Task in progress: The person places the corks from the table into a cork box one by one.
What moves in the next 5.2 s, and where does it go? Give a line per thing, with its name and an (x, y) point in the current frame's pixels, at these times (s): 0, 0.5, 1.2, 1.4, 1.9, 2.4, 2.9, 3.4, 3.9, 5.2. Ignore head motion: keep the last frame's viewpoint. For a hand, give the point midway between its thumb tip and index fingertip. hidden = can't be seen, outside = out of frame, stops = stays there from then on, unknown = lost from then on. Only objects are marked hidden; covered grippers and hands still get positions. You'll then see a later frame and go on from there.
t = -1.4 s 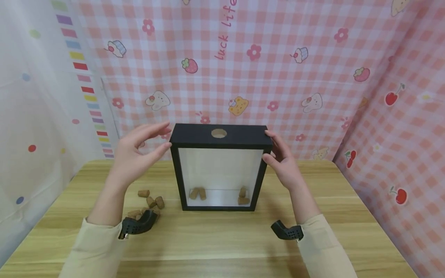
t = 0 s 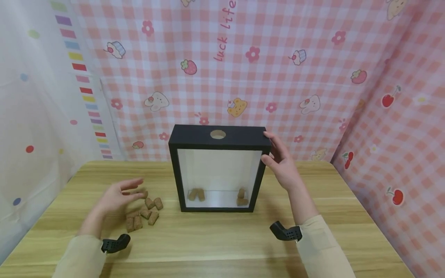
brown cork: (143, 193) (143, 193) (141, 197) (140, 198) (137, 195) (140, 185) (145, 167) (147, 152) (157, 133) (217, 129)
left hand: (146, 184) (146, 189) (146, 195) (146, 195) (141, 192) (144, 183) (146, 167) (148, 153) (156, 134) (217, 125)

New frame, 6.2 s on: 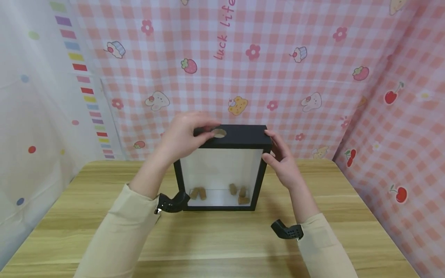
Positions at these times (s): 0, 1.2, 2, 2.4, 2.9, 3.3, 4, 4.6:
left hand: (217, 130) (156, 163) (136, 188) (128, 196) (123, 210) (133, 214) (138, 220) (135, 226)

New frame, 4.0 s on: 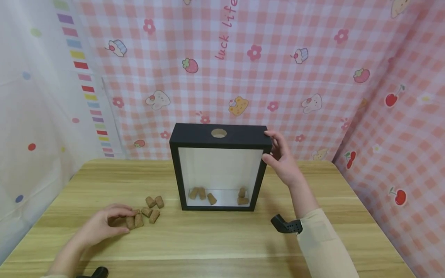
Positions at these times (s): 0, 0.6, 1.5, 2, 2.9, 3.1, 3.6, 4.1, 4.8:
brown cork: (130, 222) (131, 228) (121, 215) (129, 192) (172, 135) (185, 130) (211, 128) (218, 127) (219, 196)
left hand: (137, 219) (134, 225) (126, 211) (132, 190) (173, 135) (186, 130) (211, 125) (218, 121) (221, 125)

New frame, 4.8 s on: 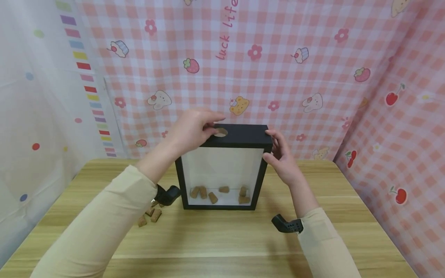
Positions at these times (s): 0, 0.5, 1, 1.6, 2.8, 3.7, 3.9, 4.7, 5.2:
brown cork: (136, 214) (136, 214) (136, 214) (136, 214) (136, 214) (136, 212) (136, 212) (135, 210) (135, 203)
left hand: (222, 125) (213, 128) (185, 124) (153, 145) (138, 206) (139, 208) (139, 208) (137, 207) (138, 201)

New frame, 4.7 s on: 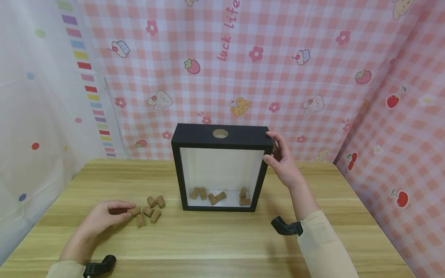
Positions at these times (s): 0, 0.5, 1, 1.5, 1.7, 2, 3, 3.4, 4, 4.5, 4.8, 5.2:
brown cork: (134, 211) (135, 204) (142, 187) (151, 159) (155, 149) (171, 137) (220, 128) (204, 192) stops
left hand: (136, 207) (137, 202) (144, 185) (151, 157) (155, 148) (170, 135) (220, 125) (222, 129) (201, 124) (168, 118) (153, 127) (146, 149)

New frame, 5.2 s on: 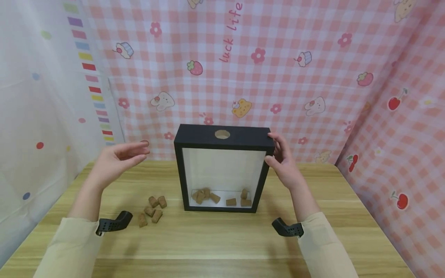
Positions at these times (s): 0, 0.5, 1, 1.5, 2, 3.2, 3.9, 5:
brown cork: (143, 221) (143, 221) (143, 221) (143, 221) (144, 220) (142, 217) (141, 185) (196, 142)
left hand: (149, 150) (145, 170) (141, 190) (144, 211) (148, 217) (144, 212) (141, 183) (195, 141)

